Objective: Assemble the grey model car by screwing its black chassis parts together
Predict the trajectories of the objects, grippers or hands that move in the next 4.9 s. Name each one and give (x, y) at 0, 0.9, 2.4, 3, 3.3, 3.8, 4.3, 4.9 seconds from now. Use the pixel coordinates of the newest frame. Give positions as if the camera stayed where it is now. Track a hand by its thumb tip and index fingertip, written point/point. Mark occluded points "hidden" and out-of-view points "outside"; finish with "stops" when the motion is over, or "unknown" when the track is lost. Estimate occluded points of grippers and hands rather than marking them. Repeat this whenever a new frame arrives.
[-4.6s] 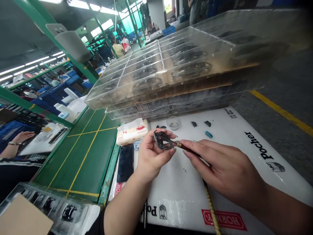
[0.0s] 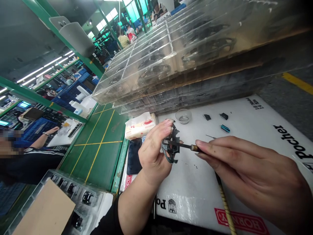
grey model car body: (171, 144) (171, 141) (172, 140) (171, 141) (171, 141) (173, 142) (173, 143) (153, 127)
red-handled flat file: (200, 149) (198, 147) (199, 145) (199, 145) (199, 145) (200, 146) (200, 146) (209, 131)
left hand: (178, 145)/(172, 128) (176, 141)/(172, 125) (177, 140)/(174, 126) (178, 141)/(174, 127) (177, 140)/(175, 127) (178, 141)/(175, 128) (177, 141)/(176, 127) (171, 132)/(154, 118)
right hand: (209, 152)/(196, 146) (205, 150)/(194, 143) (204, 147)/(194, 142) (205, 146)/(195, 142) (205, 146)/(196, 142) (206, 147)/(197, 142) (206, 148)/(196, 142) (208, 132)/(201, 131)

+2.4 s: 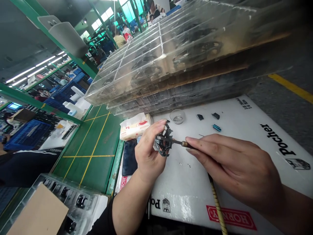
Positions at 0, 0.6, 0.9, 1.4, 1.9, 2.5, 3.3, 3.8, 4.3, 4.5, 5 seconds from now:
grey model car body: (164, 140) (164, 141) (164, 141) (165, 142) (165, 143) (146, 128) (183, 143) (188, 140) stops
red-handled flat file: (190, 145) (190, 145) (190, 145) (190, 146) (191, 146) (200, 131) (205, 145) hidden hidden hidden hidden
left hand: (169, 140)/(166, 127) (171, 141)/(166, 127) (170, 140)/(167, 128) (170, 142)/(167, 128) (169, 141)/(167, 128) (163, 132)/(147, 120) (194, 157)/(188, 139) (191, 153)/(187, 136) (188, 149)/(185, 133) (187, 149)/(184, 132) (181, 139)/(182, 132)
right hand: (195, 146)/(184, 142) (195, 146)/(185, 142) (196, 146)/(186, 142) (196, 147)/(187, 142) (196, 148)/(186, 142) (200, 132)/(194, 131) (200, 136)/(200, 140) (193, 131)/(197, 134) (194, 128)/(201, 132) (194, 128)/(200, 132) (194, 131)/(197, 134)

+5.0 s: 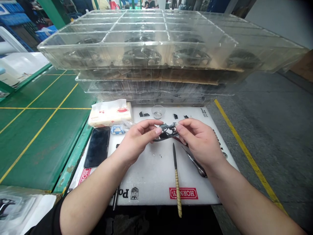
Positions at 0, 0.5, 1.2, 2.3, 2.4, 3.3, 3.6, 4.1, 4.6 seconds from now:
grey model car body: (166, 132) (164, 134) (166, 133) (165, 131) (165, 131) (161, 135) (162, 135) (165, 132) (166, 139)
left hand: (163, 130)/(163, 124) (161, 129)/(160, 126) (166, 134)/(164, 126) (164, 129)/(162, 123) (163, 129)/(162, 123) (160, 128)/(161, 126) (159, 128)/(161, 126) (165, 136)/(164, 122) (170, 146)/(173, 129)
right hand: (175, 124)/(175, 128) (173, 127)/(173, 130) (175, 124)/(175, 129) (175, 125)/(175, 131) (175, 125)/(175, 131) (171, 128)/(173, 133) (171, 127)/(173, 132) (176, 121)/(171, 129) (171, 126)/(169, 133)

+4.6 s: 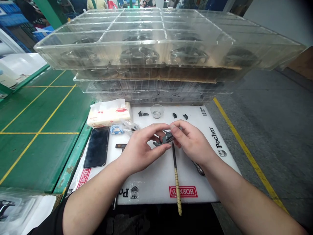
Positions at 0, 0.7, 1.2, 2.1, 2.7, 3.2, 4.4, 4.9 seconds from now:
grey model car body: (165, 138) (167, 137) (166, 135) (165, 134) (164, 136) (165, 135) (165, 132) (165, 132)
left hand: (169, 145)/(172, 128) (171, 146)/(167, 131) (171, 144)/(168, 128) (164, 131)/(164, 124) (162, 129)/(163, 124) (163, 132)/(163, 125) (170, 145)/(163, 120) (167, 143)/(163, 126)
right hand: (170, 125)/(168, 132) (170, 127)/(167, 129) (178, 123)/(171, 130) (174, 123)/(176, 137) (173, 125)/(176, 138) (172, 125)/(176, 137) (178, 119)/(177, 135) (178, 119)/(179, 136)

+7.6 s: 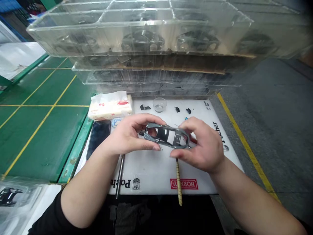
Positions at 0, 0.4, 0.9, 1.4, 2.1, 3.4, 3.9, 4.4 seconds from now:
grey model car body: (165, 135) (166, 125) (166, 127) (165, 129) (167, 128) (170, 136) (171, 139) (172, 124)
left hand: (162, 155)/(165, 126) (167, 145)/(165, 113) (169, 134)/(169, 121) (164, 123)/(165, 120) (164, 124)/(164, 118) (167, 152)/(168, 127) (166, 156)/(169, 129) (161, 122)/(162, 119)
right hand: (164, 151)/(178, 136) (183, 118)/(182, 130) (182, 121)/(181, 134) (179, 122)/(179, 135) (181, 119)/(182, 133) (176, 162)/(179, 133) (169, 165)/(178, 134) (176, 132)/(178, 108)

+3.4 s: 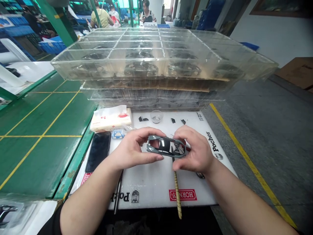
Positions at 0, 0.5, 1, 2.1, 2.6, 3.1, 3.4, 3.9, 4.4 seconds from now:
grey model car body: (166, 146) (167, 149) (167, 136) (148, 128) (143, 127) (146, 126) (150, 133) (153, 136) (154, 135)
silver metal screwdriver: (200, 175) (200, 175) (200, 175) (200, 175) (189, 164) (203, 151) (158, 112) (167, 119) (154, 119)
left hand: (164, 161)/(164, 138) (163, 165)/(165, 140) (158, 134)/(159, 130) (159, 139)/(153, 125) (151, 124)/(145, 125) (157, 133)/(149, 124) (158, 138)/(152, 131) (162, 144)/(156, 133) (164, 145)/(157, 134)
right hand: (171, 170)/(174, 143) (166, 173)/(173, 145) (171, 143)/(171, 122) (181, 137)/(182, 142) (190, 162)/(195, 159) (204, 145)/(214, 139) (186, 107)/(195, 94) (180, 114)/(185, 97) (166, 123)/(167, 109)

